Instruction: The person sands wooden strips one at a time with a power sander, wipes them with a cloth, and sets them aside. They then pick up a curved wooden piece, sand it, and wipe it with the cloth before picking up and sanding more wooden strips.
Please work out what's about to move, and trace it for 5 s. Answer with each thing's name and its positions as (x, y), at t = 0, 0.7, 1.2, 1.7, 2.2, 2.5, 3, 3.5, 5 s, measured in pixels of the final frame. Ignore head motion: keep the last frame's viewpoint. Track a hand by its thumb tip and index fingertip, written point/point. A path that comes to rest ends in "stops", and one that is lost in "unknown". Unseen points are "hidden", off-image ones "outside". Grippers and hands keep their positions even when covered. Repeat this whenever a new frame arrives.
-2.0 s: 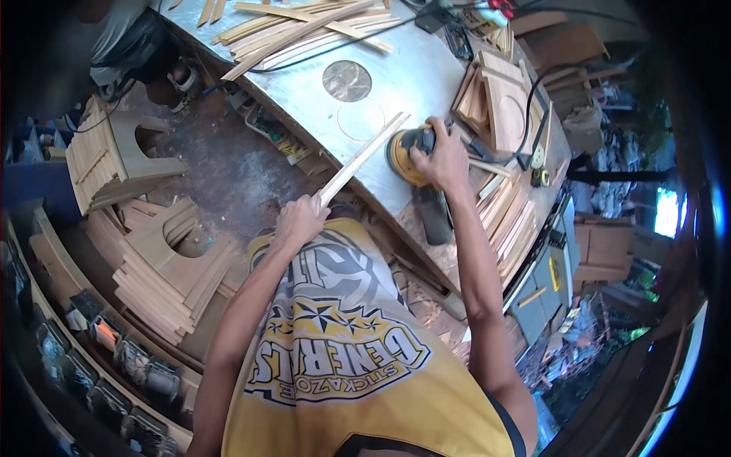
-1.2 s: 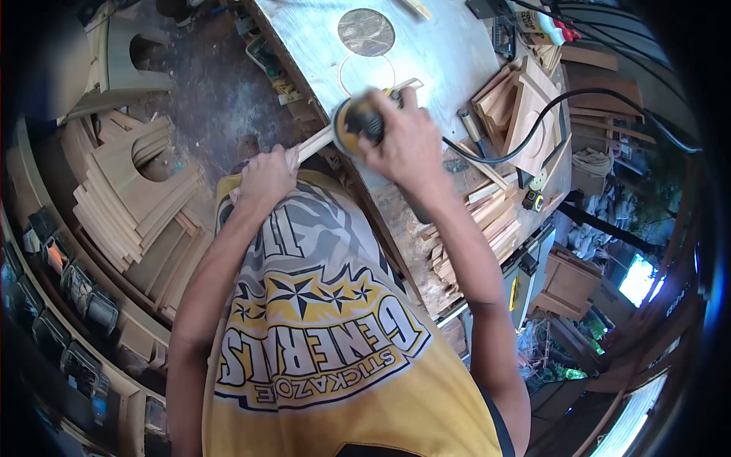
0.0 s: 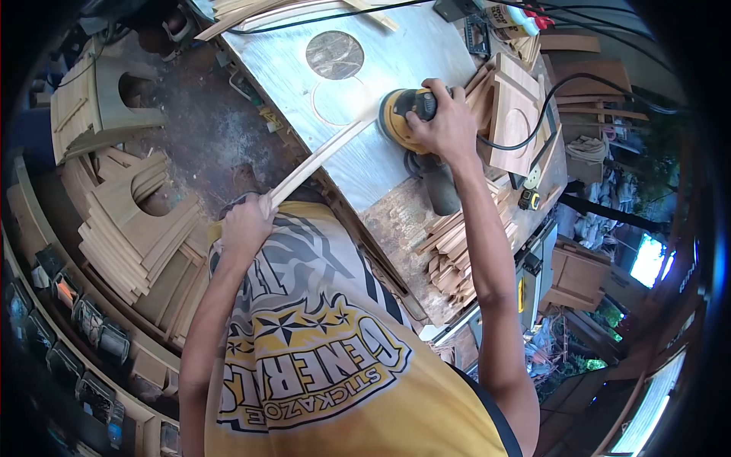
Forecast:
yellow and black power sander: (409, 118) (369, 120) (369, 117) (407, 106) (348, 124) (377, 101) (403, 96) (377, 98) (299, 141)
long pale wooden strip: (319, 158) (314, 156) (318, 156) (317, 152) (305, 160) (310, 145) (299, 140) (313, 146) (289, 165)
pinkish cloth rag: (267, 206) (271, 195) (274, 189) (267, 194) (271, 190) (271, 184) (254, 190) (277, 173) (282, 169)
left hand: (273, 206)/(255, 203) (272, 194)/(260, 195) (275, 187)/(263, 188) (267, 194)/(255, 193) (267, 196)/(259, 191) (268, 193)/(259, 186) (250, 199)/(241, 191) (269, 179)/(266, 172) (279, 178)/(274, 169)
right hand: (412, 111)/(425, 83) (374, 120)/(381, 84) (371, 117)/(378, 84) (408, 97)/(421, 67) (355, 123)/(362, 86) (377, 93)/(387, 61) (402, 93)/(412, 61) (378, 90)/(390, 58) (305, 152)/(301, 118)

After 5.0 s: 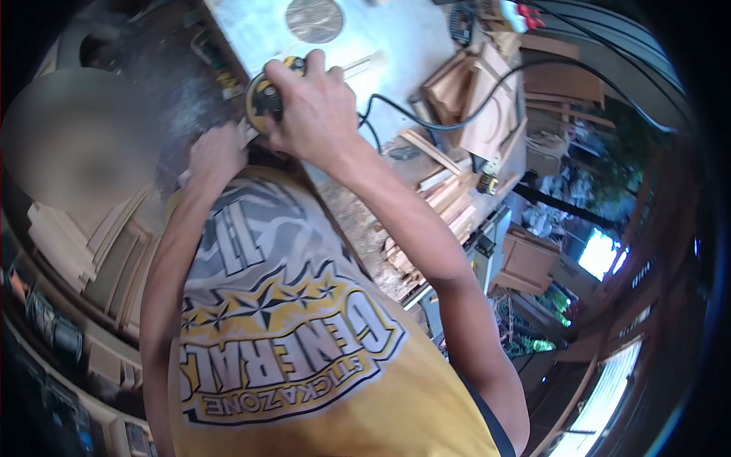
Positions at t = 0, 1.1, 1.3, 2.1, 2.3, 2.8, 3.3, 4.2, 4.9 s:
yellow and black power sander: (270, 101) (364, 75) (348, 74) (386, 50) (378, 43) (373, 46) (370, 53) (346, 45) (346, 55)
long pale wooden strip: (249, 130) (262, 135) (261, 136) (241, 108) (186, 69) (211, 55) (218, 50) (266, 117) (267, 122)
pinkish cloth rag: (241, 134) (205, 181) (209, 178) (158, 175) (73, 193) (61, 180) (77, 156) (215, 170) (215, 171)
left hand: (237, 144)/(232, 135) (207, 186)/(195, 179) (210, 183)/(198, 176) (158, 177)/(145, 178) (73, 198)/(59, 192) (58, 190)/(46, 175) (72, 165)/(58, 154) (214, 182)/(207, 167) (213, 179)/(205, 169)
right hand: (274, 114)/(275, 75) (364, 61)/(381, 32) (348, 69)/(364, 37) (388, 41)/(409, 15) (380, 33)/(401, 6) (368, 37)/(395, 11) (363, 42)/(388, 16) (352, 35)/(364, 6) (348, 47)/(362, 16)

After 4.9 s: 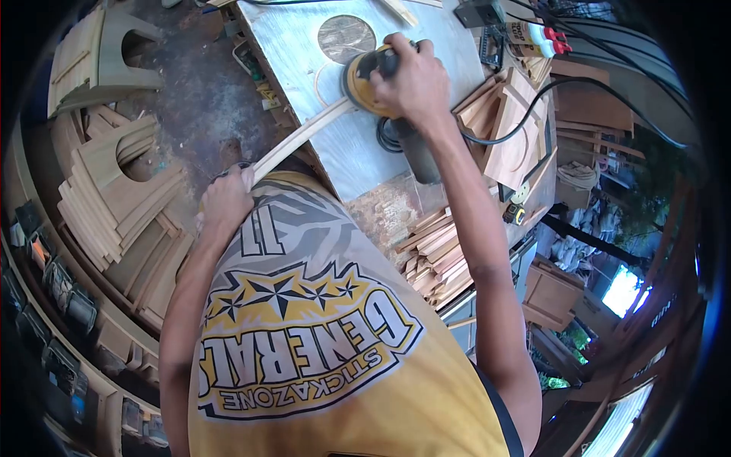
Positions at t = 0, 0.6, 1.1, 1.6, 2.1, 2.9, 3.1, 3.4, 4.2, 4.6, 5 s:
yellow and black power sander: (373, 79) (361, 84) (345, 106) (410, 71) (377, 93) (417, 73) (376, 90) (292, 130) (407, 78) (406, 82) (393, 87)
long pale wooden strip: (299, 137) (297, 139) (290, 144) (300, 136) (293, 144) (304, 135) (297, 139) (345, 110) outside outside outside
pinkish cloth rag: (247, 178) (245, 179) (247, 176) (239, 182) (244, 180) (246, 177) (248, 174) (252, 164) (95, 138) (48, 119) (80, 84)
left hand: (244, 186)/(237, 176) (241, 189)/(237, 177) (246, 180)/(238, 173) (238, 187)/(230, 178) (247, 187)/(232, 176) (239, 186)/(232, 174) (239, 184)/(233, 173) (257, 171)/(244, 159) (97, 150)/(84, 127) unknown
right hand: (376, 71)/(389, 41) (366, 82)/(372, 48) (352, 107)/(352, 74) (417, 72)/(427, 38) (380, 88)/(388, 55) (421, 62)/(435, 32) (377, 86)/(391, 52) (287, 157)/(281, 114) (404, 70)/(424, 42) (405, 73)/(431, 53) (391, 67)/(415, 53)

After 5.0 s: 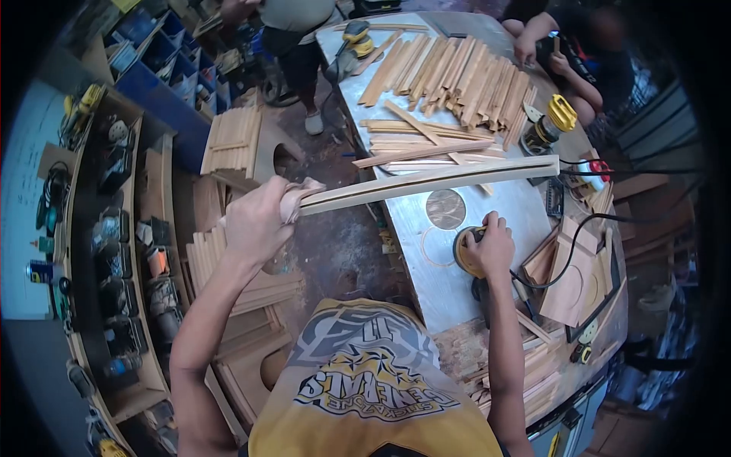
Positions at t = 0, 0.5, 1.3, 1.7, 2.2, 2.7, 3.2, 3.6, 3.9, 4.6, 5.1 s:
yellow and black power sander: (471, 248) (472, 246) (477, 243) (475, 238) (465, 245) (463, 243) (463, 243) (468, 242) (469, 245) (480, 253) (445, 253)
long pale wooden strip: (411, 185) (360, 215) (398, 179) (409, 153) (433, 143) (466, 132) (495, 141) (428, 187) (419, 241) (414, 263) (405, 276)
pinkish cloth rag: (296, 201) (310, 206) (356, 137) (361, 190) (444, 202) (461, 196) (471, 198) (399, 229) (398, 275) (385, 290) (376, 290)
left hand: (289, 209)/(290, 188) (301, 197)/(301, 192) (349, 120)/(360, 110) (354, 188)/(360, 184) (436, 190)/(447, 180) (465, 189)/(471, 189) (475, 196)/(480, 188) (405, 223)/(409, 225) (410, 284)/(404, 276) (394, 302)/(390, 287) (374, 295)/(367, 290)
right hand: (470, 233)/(486, 221) (461, 239)/(494, 202) (456, 242)/(464, 237) (455, 236)/(461, 230) (455, 237)/(462, 232) (456, 236)/(462, 233) (457, 240)/(464, 230) (466, 249)/(478, 220) (464, 248)/(477, 221) (482, 253)/(499, 224) (449, 253)/(460, 223)

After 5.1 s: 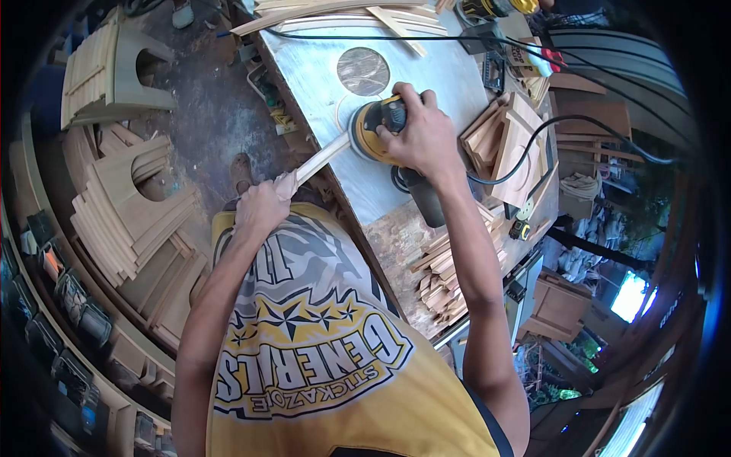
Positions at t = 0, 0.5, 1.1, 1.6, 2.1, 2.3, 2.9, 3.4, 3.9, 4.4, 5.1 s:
yellow and black power sander: (378, 127) (382, 122) (379, 142) (403, 151) (410, 145) (446, 139) (364, 154) (350, 166) (392, 155) (412, 139) (393, 135)
long pale wooden strip: (319, 161) (318, 170) (320, 178) (326, 171) (322, 171) (325, 170) (315, 176) (315, 180) (328, 171) (329, 171) (322, 159)
left hand: (284, 194)/(273, 189) (270, 200)/(265, 194) (271, 201)/(267, 191) (273, 196)/(269, 186) (273, 188)/(266, 181) (266, 191)/(259, 186) (276, 190)/(268, 182) (277, 186)/(273, 178) (279, 184)/(274, 176) (272, 189)/(267, 183) (274, 177)/(270, 167)
right hand: (383, 127)/(397, 88) (384, 122)/(392, 89) (385, 143)/(390, 114) (406, 154)/(417, 125) (412, 144)/(424, 116) (444, 134)/(459, 108) (370, 160)/(372, 132) (358, 177)/(354, 150) (395, 158)/(405, 128) (418, 137)/(428, 109) (394, 131)/(402, 101)

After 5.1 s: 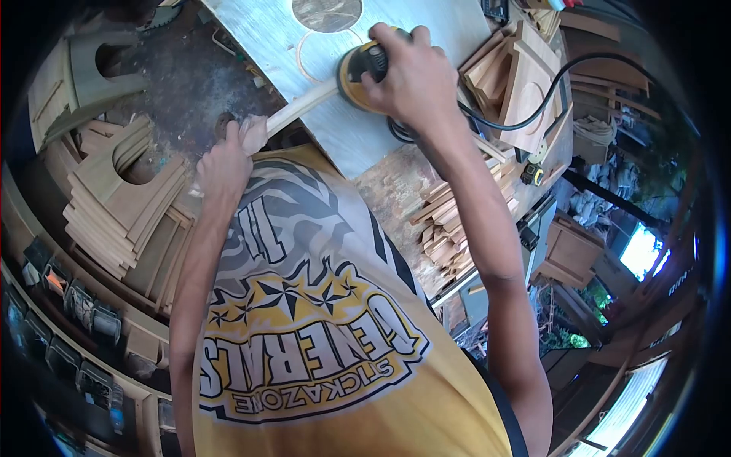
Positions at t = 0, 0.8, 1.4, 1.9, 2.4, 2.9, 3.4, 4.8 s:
yellow and black power sander: (367, 74) (305, 91) (376, 49) (378, 23) (388, 37) (403, 64) (334, 68) (397, 44)
long pale wooden strip: (292, 111) (277, 118) (257, 128) outside outside (280, 102) (277, 100) (258, 45)
pinkish cloth rag: (252, 134) (247, 134) (207, 157) (16, 194) (24, 164) (241, 125) (242, 119) (112, 175)
left hand: (240, 142)/(234, 132) (230, 141)/(228, 134) (195, 167)/(188, 159) unknown
right hand: (368, 69)/(373, 31) (310, 95)/(304, 56) (379, 41)/(392, 2) (356, 14)/outside (379, 32)/outside (407, 64)/(418, 16) (340, 76)/(328, 34) (393, 18)/outside

